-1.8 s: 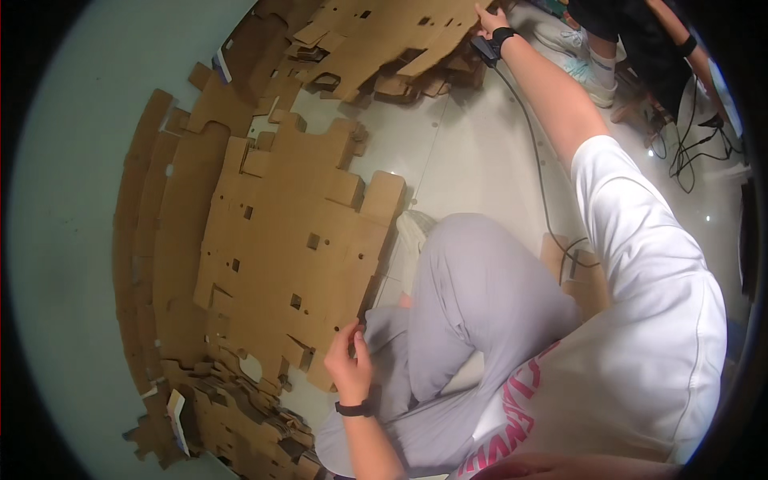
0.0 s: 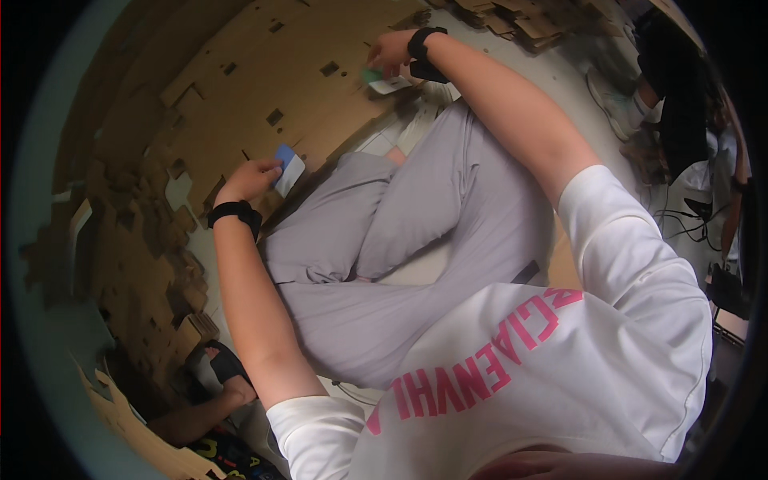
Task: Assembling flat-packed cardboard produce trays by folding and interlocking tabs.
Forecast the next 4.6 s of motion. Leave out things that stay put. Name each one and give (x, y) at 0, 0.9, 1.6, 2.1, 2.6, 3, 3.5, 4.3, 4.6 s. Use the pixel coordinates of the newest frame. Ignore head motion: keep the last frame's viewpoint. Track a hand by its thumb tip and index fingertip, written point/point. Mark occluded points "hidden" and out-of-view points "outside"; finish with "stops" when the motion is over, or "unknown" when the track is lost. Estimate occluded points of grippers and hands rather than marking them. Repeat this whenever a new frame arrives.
left hand: (280, 172)/(280, 164) (280, 178)/(278, 160) (279, 174)/(278, 163) (280, 175)/(279, 163) (278, 182)/(278, 158) (282, 184)/(275, 157) (267, 183)/(239, 151) (260, 171)/(256, 161) (256, 160)/(247, 153)
right hand: (370, 68)/(370, 65) (366, 79)/(366, 79) (374, 84)/(372, 88) (373, 84)/(373, 86) (376, 83)/(383, 82) (376, 82)/(378, 75) (364, 48)/(380, 50) (373, 62)/(370, 55) (363, 56)/(368, 49)

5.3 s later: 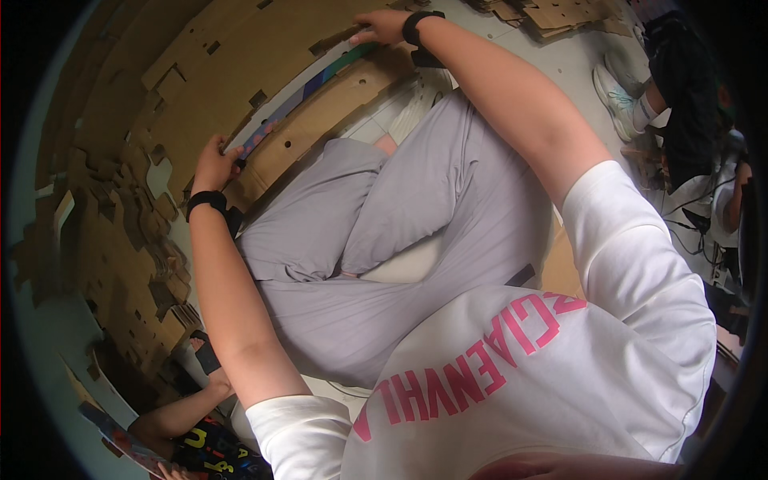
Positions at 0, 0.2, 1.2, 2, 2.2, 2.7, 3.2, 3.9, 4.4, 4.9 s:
left hand: (241, 146)/(228, 140) (245, 157)/(235, 142) (239, 138)/(224, 139) (247, 148)/(220, 137) (242, 145)/(229, 155) (207, 139)/(217, 152) (216, 124)/(199, 112) (227, 138)/(210, 110) (223, 141)/(206, 107) (221, 124)/(211, 111)
right hand: (347, 42)/(355, 24) (349, 51)/(356, 30) (358, 36)/(363, 24) (377, 55)/(372, 27) (368, 32)/(389, 26) (378, 1)/(384, 15) (349, 33)/(334, 12) (353, 29)/outside (351, 27)/outside (337, 29)/(330, 5)

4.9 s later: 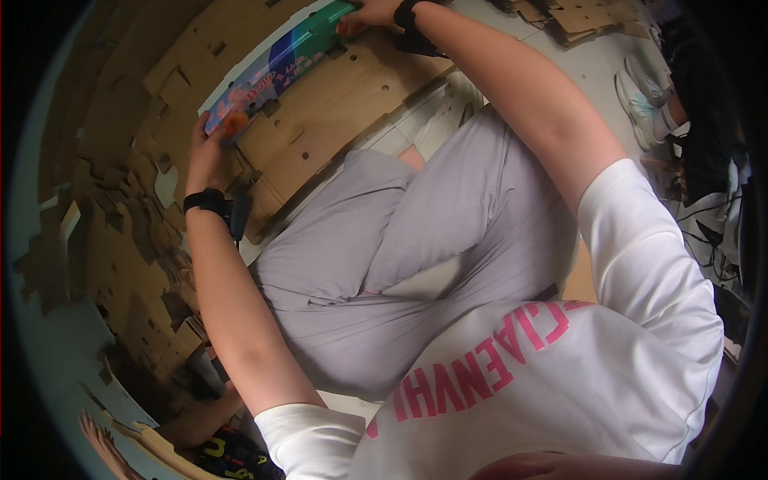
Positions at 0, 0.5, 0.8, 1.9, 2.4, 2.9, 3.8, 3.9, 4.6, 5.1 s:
left hand: (221, 126)/(210, 111) (226, 130)/(202, 109) (249, 127)/(230, 92) (261, 133)/(233, 90) (261, 133)/(232, 91) (261, 131)/(229, 90) (235, 175)/(225, 182) (247, 193)/(235, 198) (215, 166)/(213, 181) (206, 154)/(212, 152)
right hand: (345, 21)/outside (349, 19)/outside (345, 25)/(338, 6) (327, 17)/(331, 7) (322, 21)/(332, 4) (323, 18)/(332, 2) (405, 12)/(422, 13) (424, 18)/(439, 16) (425, 28)/(434, 11) (413, 28)/(430, 13)

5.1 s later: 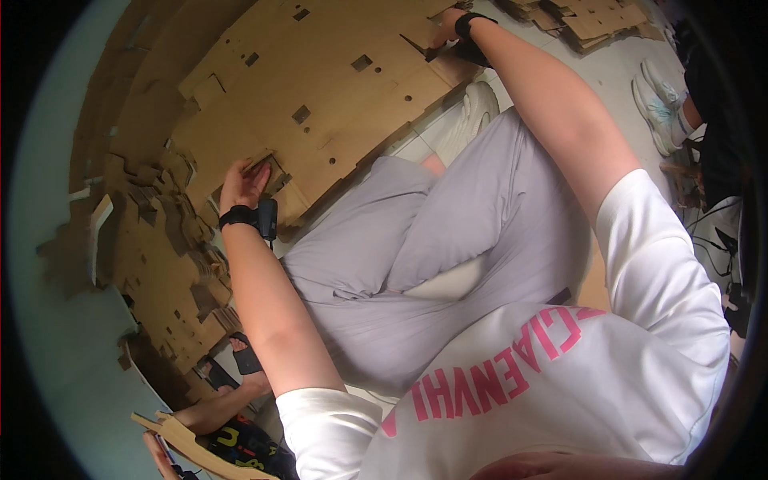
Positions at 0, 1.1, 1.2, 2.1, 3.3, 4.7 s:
die-cut cardboard tray blank with printed underside: (300, 72) (298, 70) (297, 69) (296, 68) (295, 71) (358, 180)
left hand: (246, 158)/(251, 158) (239, 143)/(245, 143) (240, 141)/(246, 143) (244, 138)/(249, 138) (232, 142)/(243, 142) (287, 347)/(295, 316)
right hand: (432, 47)/(447, 32) (435, 37)/(433, 31) (438, 39)/(434, 34) (392, 17)/(388, 17) (388, 3)/(390, 17) (598, 163)/(571, 171)

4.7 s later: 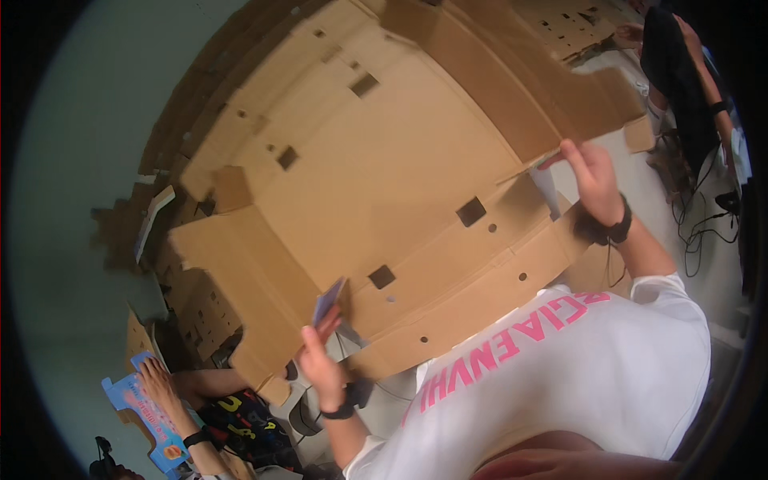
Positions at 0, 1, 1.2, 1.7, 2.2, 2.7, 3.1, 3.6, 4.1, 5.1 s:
die-cut cardboard tray blank with printed underside: (374, 174) (393, 193) (393, 192) (394, 196) (396, 201) (392, 195) (367, 191) (362, 174) (353, 171) (418, 192)
left hand: (306, 327)/(319, 308) (296, 216)/(294, 200) (295, 217)/(299, 204) (291, 216)/(296, 213) (290, 219)/(288, 208) (269, 257)/(267, 245) (259, 287)/(258, 273) (260, 314)/(259, 297) (258, 322)/(258, 301) (235, 283)/(249, 261)
right hand: (562, 146)/(548, 164) (524, 190)/(531, 176) (530, 191)/(528, 170) (458, 69)/(440, 85) (460, 78)/(450, 86) (467, 63)/(460, 85) unknown

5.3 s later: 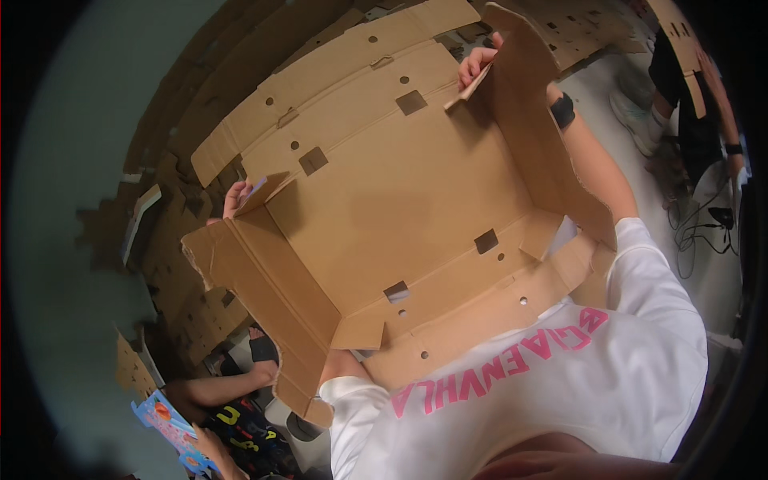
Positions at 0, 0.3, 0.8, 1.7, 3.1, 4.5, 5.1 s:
left hand: (203, 312)/(219, 282) (193, 301)/(215, 271) (193, 297)/(221, 251) (257, 314)/(234, 289) (245, 158)/(244, 157) (192, 210)/(208, 182) (209, 208)/(219, 180)
right hand: (495, 35)/(479, 74) (489, 25)/(458, 48) (575, 78)/(530, 56) (573, 155)/(570, 139) (599, 135)/(589, 132) (470, 29)/(446, 38) (496, 16)/(452, 35)

